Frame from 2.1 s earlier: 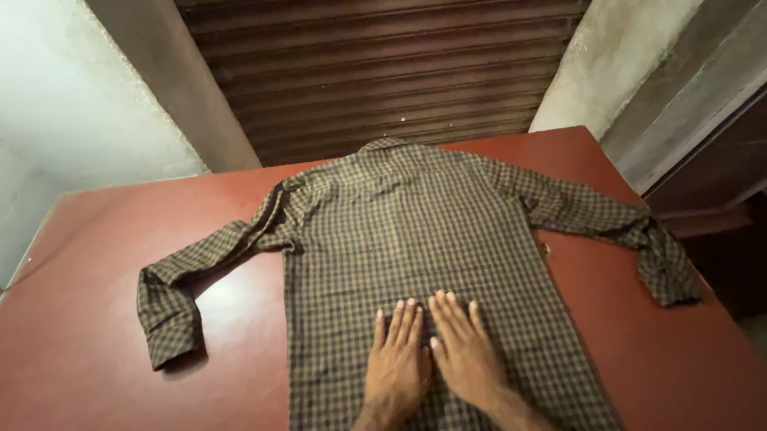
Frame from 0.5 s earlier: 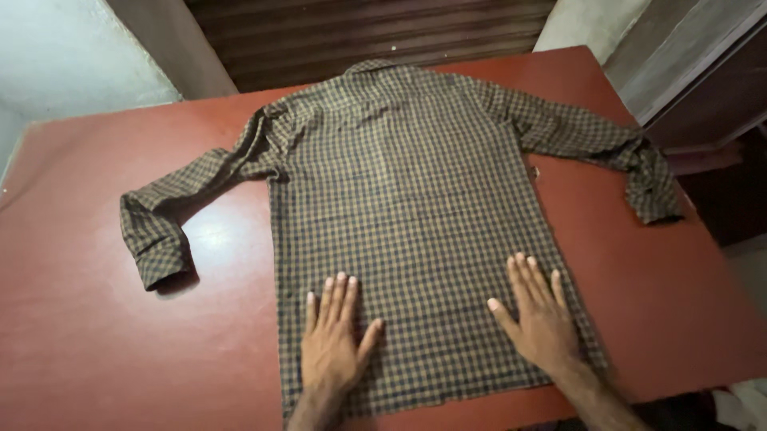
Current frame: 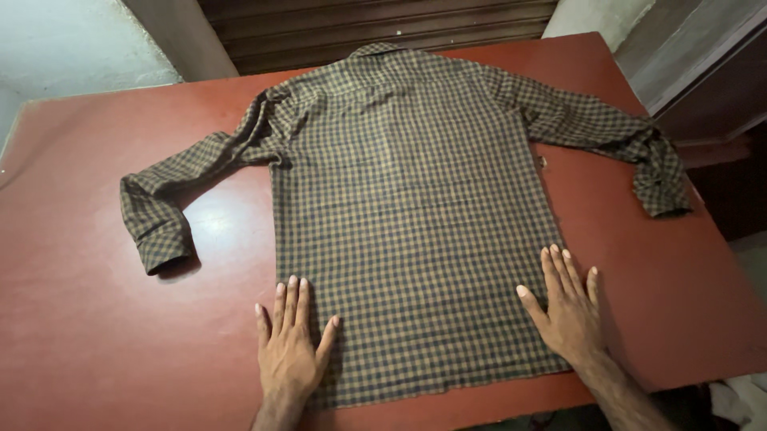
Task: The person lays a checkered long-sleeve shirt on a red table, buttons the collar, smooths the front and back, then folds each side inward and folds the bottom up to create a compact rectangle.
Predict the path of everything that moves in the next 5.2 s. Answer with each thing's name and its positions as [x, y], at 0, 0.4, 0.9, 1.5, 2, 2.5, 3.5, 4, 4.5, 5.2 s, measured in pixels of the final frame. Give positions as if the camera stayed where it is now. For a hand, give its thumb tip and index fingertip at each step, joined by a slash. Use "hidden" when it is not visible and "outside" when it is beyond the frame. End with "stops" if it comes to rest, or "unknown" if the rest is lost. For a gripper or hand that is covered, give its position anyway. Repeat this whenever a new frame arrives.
checkered long-sleeve shirt: [410, 201] [410, 201] [410, 201] [410, 201] [410, 201] [410, 201] [413, 183] [427, 176] [433, 184] [424, 181]
left hand: [334, 320]/[299, 281] [338, 292]/[308, 254] [349, 199]/[335, 166] [341, 145]/[316, 113] [341, 142]/[315, 111] [301, 200]/[261, 181] [277, 159]/[267, 157] [342, 171]/[342, 137] [383, 208]/[374, 165] [345, 292]/[323, 269]
right hand: [523, 291]/[549, 253] [528, 246]/[554, 214] [484, 177]/[507, 145] [454, 126]/[470, 98] [452, 125]/[468, 97] [386, 66]/[384, 55] [324, 58]/[321, 57] [356, 51]/[347, 47] [356, 68]/[344, 54] [373, 165]/[358, 157]

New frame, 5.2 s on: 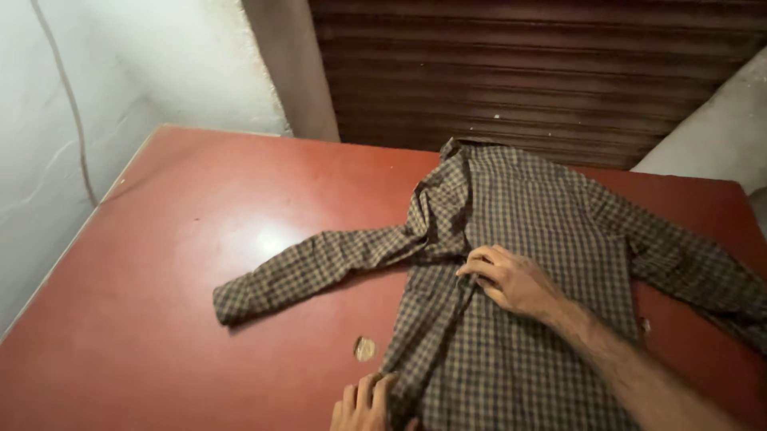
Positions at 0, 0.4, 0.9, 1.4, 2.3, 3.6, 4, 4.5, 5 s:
checkered long-sleeve shirt: [518, 299] [503, 309] [516, 317] [519, 306] [523, 309] [530, 289] [532, 281] [523, 308] [525, 328]
left hand: [413, 417]/[392, 376] outside outside outside [487, 430]/[478, 399] [497, 292]/[487, 252] [495, 292]/[487, 262] [303, 295]/[276, 269] [290, 310]/[268, 298]
right hand: [479, 285]/[464, 272] [465, 289]/[455, 275] [465, 265]/[460, 255] [470, 272]/[458, 256] [481, 251]/[487, 250] [452, 168]/[449, 150] [453, 184]/[454, 160] [455, 229]/[472, 188] [465, 282]/[483, 234]

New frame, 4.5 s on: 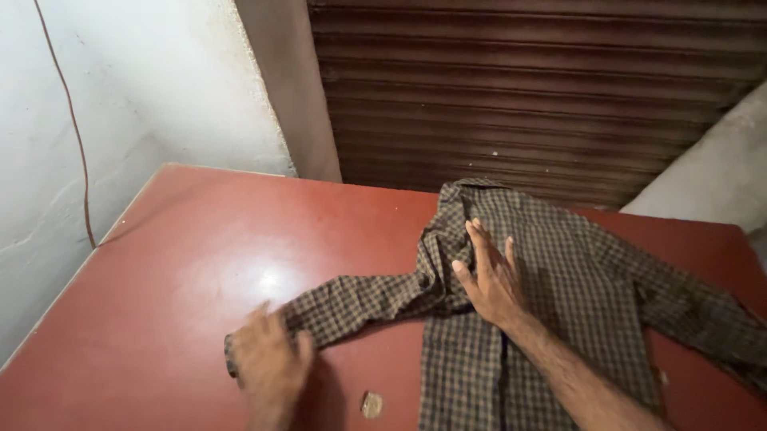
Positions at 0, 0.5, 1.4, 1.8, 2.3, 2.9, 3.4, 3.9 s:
checkered long-sleeve shirt: [527, 345] [530, 367] [542, 390] [536, 385] [527, 363] [538, 357] stops
left hand: [304, 332]/[277, 306] [292, 351]/[269, 338] outside outside [505, 338]/[499, 334] [474, 271]/[474, 269] [483, 268]/[483, 264] [478, 263]/[481, 267]
right hand: [457, 263]/[473, 223] [469, 321]/[486, 272] [565, 372]/[559, 339] [557, 383]/[553, 356] [516, 312]/[522, 293] [496, 271]/[494, 270] [494, 273]/[484, 272] [494, 272]/[486, 264]

